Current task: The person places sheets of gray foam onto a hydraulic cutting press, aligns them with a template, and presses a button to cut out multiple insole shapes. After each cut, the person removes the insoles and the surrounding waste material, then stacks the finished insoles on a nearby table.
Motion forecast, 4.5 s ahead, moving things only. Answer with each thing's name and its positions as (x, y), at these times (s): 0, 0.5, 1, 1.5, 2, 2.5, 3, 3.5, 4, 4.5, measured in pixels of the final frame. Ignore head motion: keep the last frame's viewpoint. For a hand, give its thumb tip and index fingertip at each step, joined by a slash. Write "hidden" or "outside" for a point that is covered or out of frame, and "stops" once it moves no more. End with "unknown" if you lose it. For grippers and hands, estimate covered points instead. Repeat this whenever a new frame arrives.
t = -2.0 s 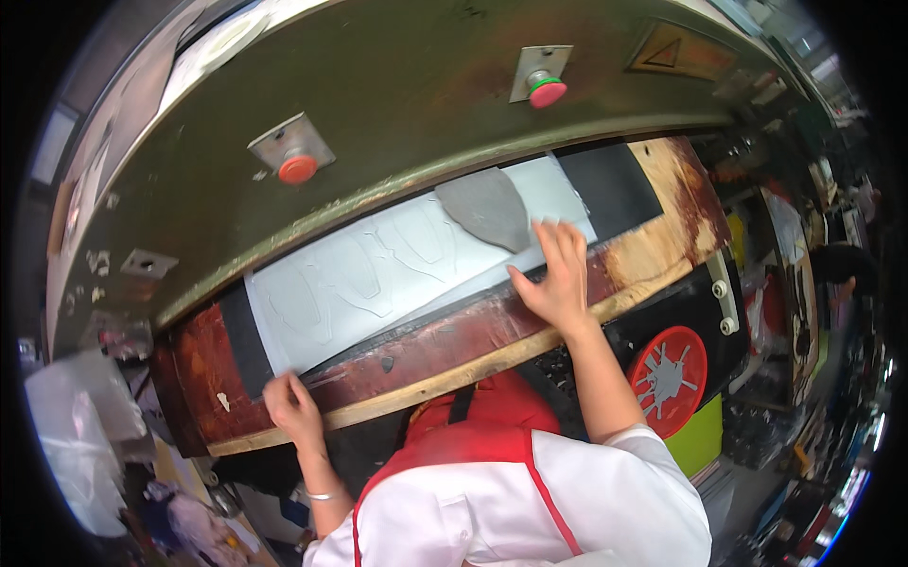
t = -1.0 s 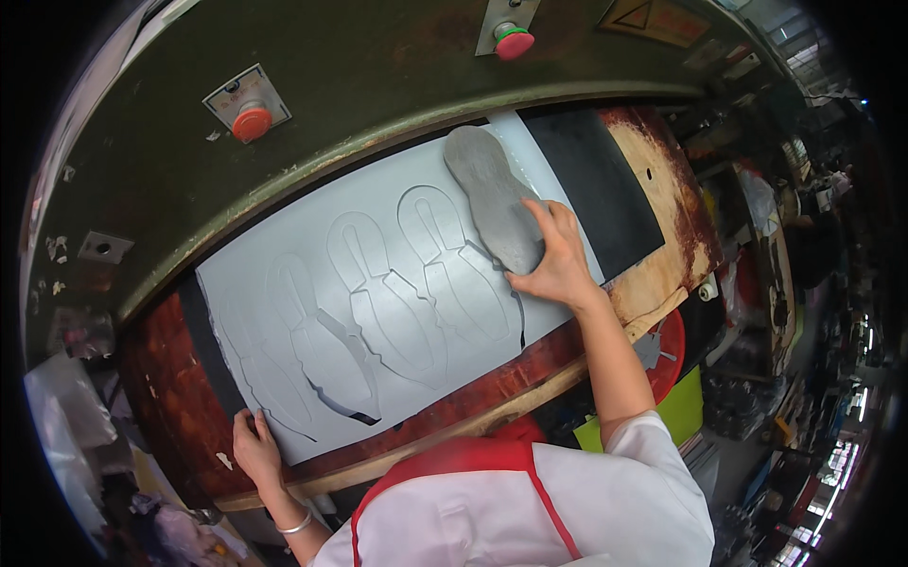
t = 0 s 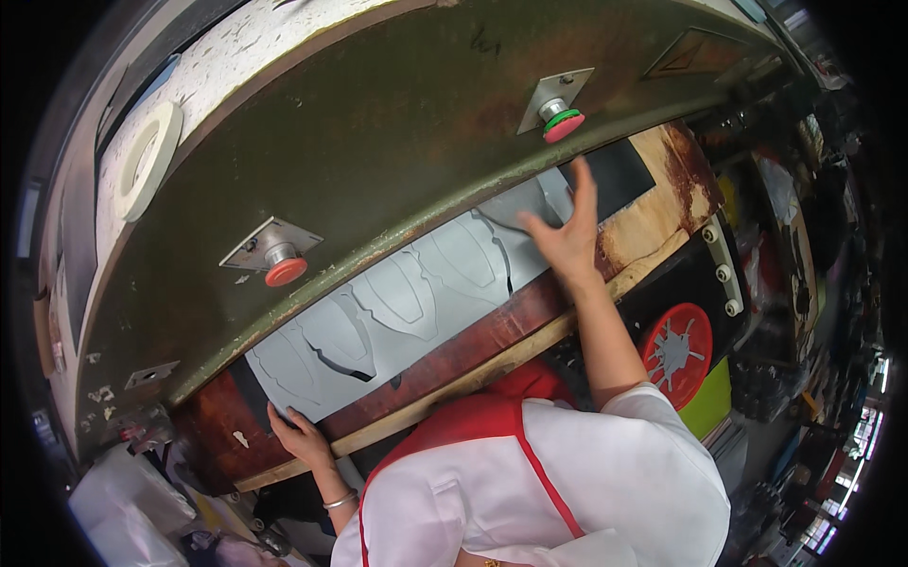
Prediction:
gray sole-shaped cutting die: (514, 203) (514, 203) (514, 203) (514, 203) (561, 298) (661, 284) (669, 301) stops
gray foam sheet: (394, 302) (383, 292) (385, 274) (441, 361) (441, 361) (441, 361) (441, 361) (450, 301) (445, 324) (428, 346)
worn red wooden sliding press table: (440, 347) (434, 327) (425, 287) (450, 344) (460, 321) stops
stack of gray horseshoe-shaped foam cutouts: hidden hidden hidden hidden hidden (555, 318) (555, 318) (548, 333) (403, 269) (519, 378)
left hand: (288, 410)/(267, 403) (258, 381)/(241, 376) (276, 394)/(261, 388) (304, 467)/(285, 459) outside outside (569, 388)/(586, 366) (519, 343)/(541, 317) (379, 293)/(371, 262) (519, 406)/(554, 382)
right hand: (522, 207)/(581, 155) (504, 132)/(589, 90) (511, 300)/(513, 288) (564, 309)/(576, 290) (580, 337)/(584, 279) (656, 325)/(677, 289) (572, 334)/(570, 305) (561, 356)/(548, 339) (587, 351)/(578, 347) (572, 403)/(572, 380)

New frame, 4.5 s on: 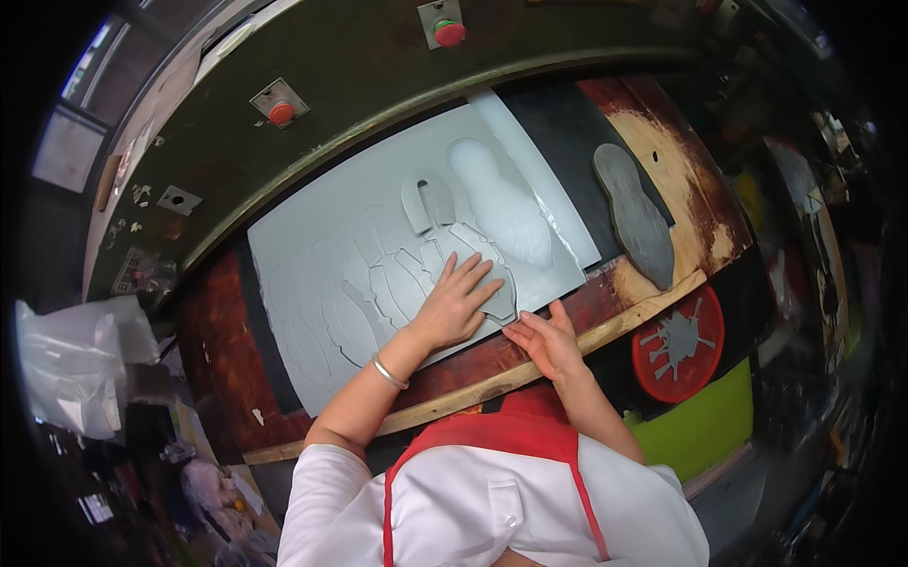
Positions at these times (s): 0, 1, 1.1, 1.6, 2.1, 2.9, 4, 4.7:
gray foam sheet: (404, 255) (404, 255) (404, 255) (402, 252) (406, 261) (415, 260) (414, 265) (414, 228)
stack of gray horseshoe-shaped foam cutouts: (461, 262) (374, 258) (395, 280) (399, 287) (167, 193) (258, 257) (281, 320) (323, 330)
left hand: (465, 304)/(500, 277) (366, 276)/(393, 252) (403, 320)/(433, 297) (412, 302)/(411, 275) (156, 212)/(154, 199) (234, 255)/(237, 244) (279, 331)/(272, 311) (321, 340)/(320, 313)
right hand: (525, 313)/(529, 294) (464, 343)/(463, 343) (461, 343)/(460, 341) (458, 323)/(444, 316) (448, 348)/(440, 343) (420, 355)/(408, 351) (362, 371)/(356, 368) (341, 353)/(374, 318)

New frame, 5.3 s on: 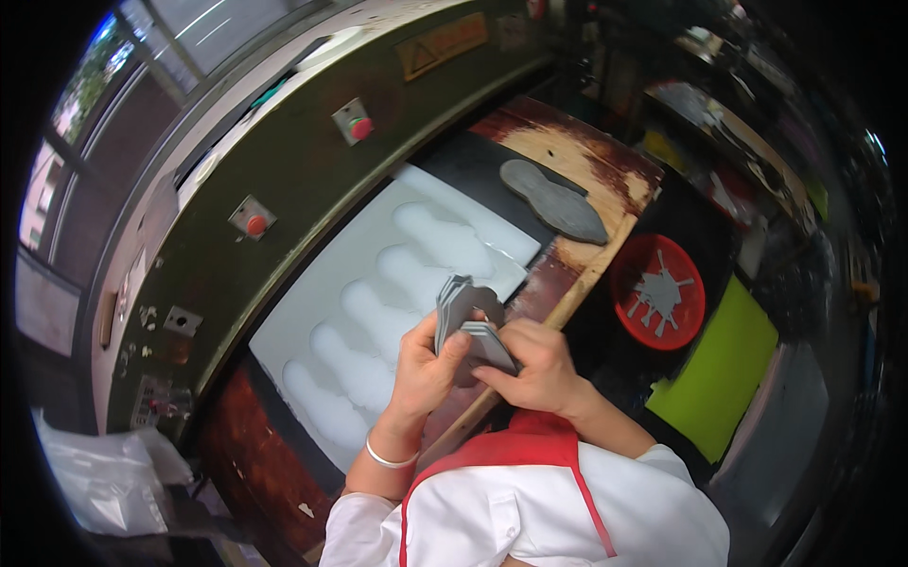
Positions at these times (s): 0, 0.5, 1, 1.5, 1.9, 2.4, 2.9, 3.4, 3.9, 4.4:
gray foam sheet: (383, 305) (383, 305) (383, 305) (383, 305) (383, 305) (383, 305) (383, 305) (409, 309) (402, 317) (399, 315)
stack of gray horseshoe-shaped foam cutouts: (463, 315) (438, 251) (354, 228) (338, 288) (240, 387) (239, 430) (198, 484) (256, 464) (202, 492) (181, 483)
bunch of small gray foam inner cutouts: (487, 344) (620, 318) (697, 299) (665, 305) stops
left hand: (464, 330)/(472, 315) (348, 262)/(388, 270) (286, 250)/(329, 261) (334, 305)/(336, 309) (224, 419)/(264, 414) (219, 457)/(242, 437) (192, 485)/(202, 490) (304, 474)/(297, 479) (182, 513)/(197, 512) (193, 488)/(195, 494)
right hand: (484, 358)/(500, 338) (665, 309)/(657, 302) (718, 295)/(713, 298) (473, 329)/(468, 290) (418, 362)/(410, 357) (344, 431)/(314, 406) (339, 382)/(317, 364) (511, 261)/(510, 258) (500, 270)/(497, 269) (510, 272)/(508, 270)

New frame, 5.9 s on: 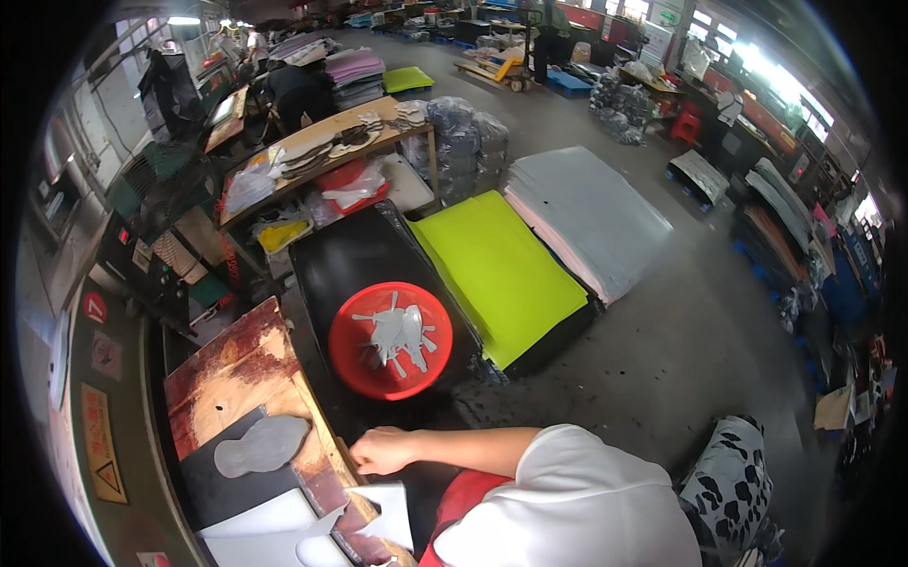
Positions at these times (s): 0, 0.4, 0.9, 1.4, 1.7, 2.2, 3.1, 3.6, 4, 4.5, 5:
gray sole-shaped cutting die: (263, 447) (263, 447) (263, 447) (263, 447) (263, 447) (252, 465) outside outside outside outside outside
gray foam sheet: (291, 546) (289, 543) (306, 536) (286, 551) (275, 558) outside outside outside outside outside outside
worn red wooden sliding press table: (277, 489) (277, 489) (277, 489) (277, 489) (277, 489) (277, 489) (277, 489) outside outside outside outside
left hand: outside (324, 553)/(315, 560) (307, 549)/(297, 556) (292, 539)/(282, 546) outside outside outside outside outside outside outside
right hand: (363, 475)/(371, 466) (329, 467)/(309, 439) (318, 463)/(292, 428) (307, 471)/(278, 434) (312, 477)/(272, 449) (296, 457)/(258, 441) outside outside/(145, 531) outside/(170, 542) outside outside

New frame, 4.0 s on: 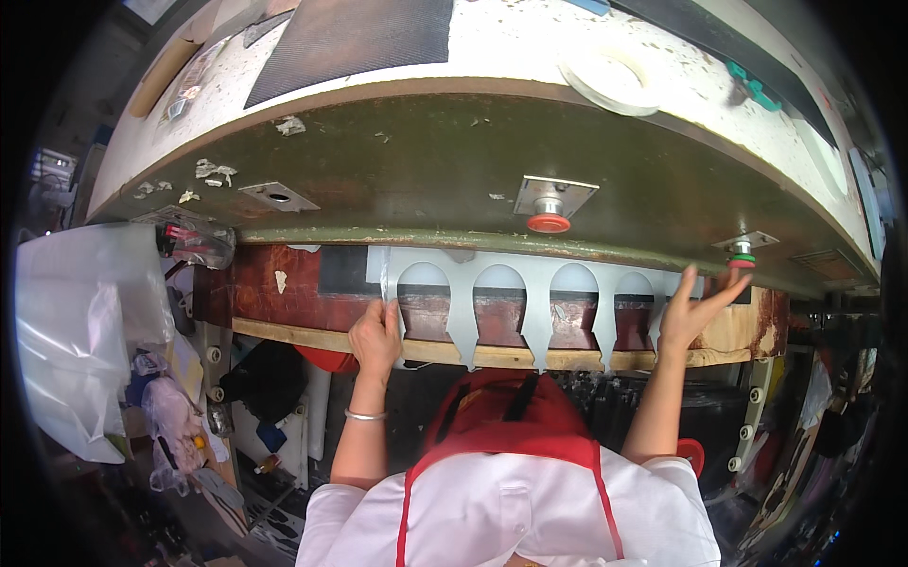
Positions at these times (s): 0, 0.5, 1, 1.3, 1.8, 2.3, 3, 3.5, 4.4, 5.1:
gray sole-shaped cutting die: (439, 271) (439, 271) (418, 321) (471, 355) (503, 297) (503, 297) (503, 297) (530, 366) (585, 270) (585, 270)
gray foam sheet: (525, 276) (537, 292) (534, 335) (521, 343) (530, 319) (520, 267) (533, 309) (525, 350) (529, 284) (533, 263)
worn red wooden sliding press table: (497, 315) (504, 330) (475, 396) (461, 411) (489, 380) (516, 301) (508, 377) (491, 428) (520, 320) (539, 310)
left hand: (394, 302)/(386, 317) (386, 336)/(383, 343) (396, 412)/(387, 416) (399, 432)/(391, 437) (392, 377)/(384, 383) (384, 284)/(378, 293) (383, 362)/(376, 371) (387, 438)/(382, 442) (379, 315)/(374, 327) (365, 286)/(364, 301)
right hand: (689, 268)/(743, 276) (608, 345)/(608, 359) (427, 381)/(444, 325) (497, 417)/(531, 344) (587, 289)/(657, 252) (715, 246)/(763, 261) (592, 340)/(611, 321) (544, 430)/(574, 352) (739, 220)/(788, 239) (644, 293)/(644, 312)

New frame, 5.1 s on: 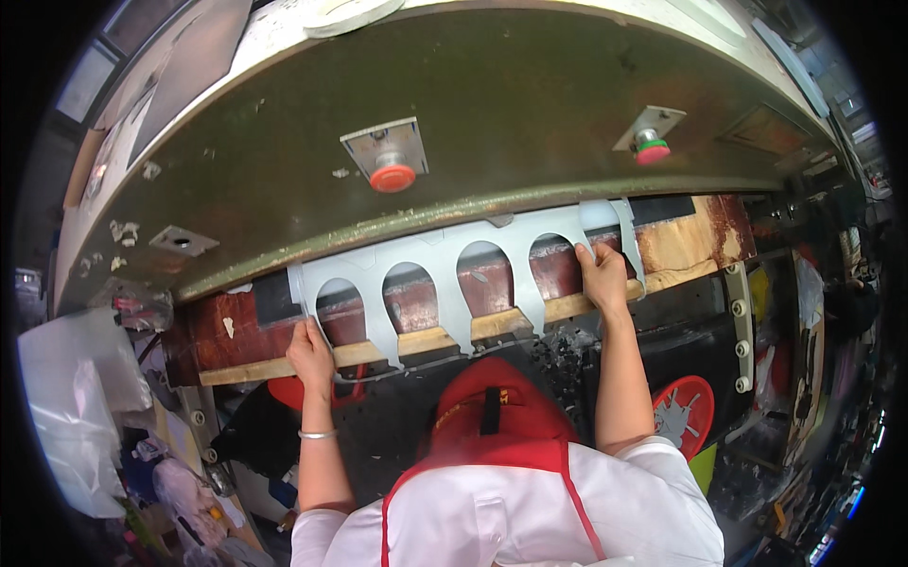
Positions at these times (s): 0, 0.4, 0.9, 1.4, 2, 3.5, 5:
gray sole-shaped cutting die: (499, 221) (499, 221) (527, 332) (559, 274) hidden (607, 291) hidden
gray foam sheet: (454, 252) (470, 305) (472, 348) (469, 337) (448, 262) (467, 341) (460, 267)
worn red wooden sliding press table: (468, 295) (470, 370) (460, 420) (472, 398) (458, 300) (482, 408) (476, 316)
left hand: (309, 319)/(314, 334) (327, 395)/(340, 404) (341, 475)/(358, 484) (334, 453)/(352, 462) (295, 318)/(310, 336) (343, 459)/(350, 468) (297, 321)/(304, 336)
right hand: (579, 248)/(587, 266) (584, 300)/(613, 270) (554, 397)/(570, 326) (565, 335)/(600, 277) (610, 143)/(682, 141) (607, 354)/(645, 304) (618, 242)/(626, 246)

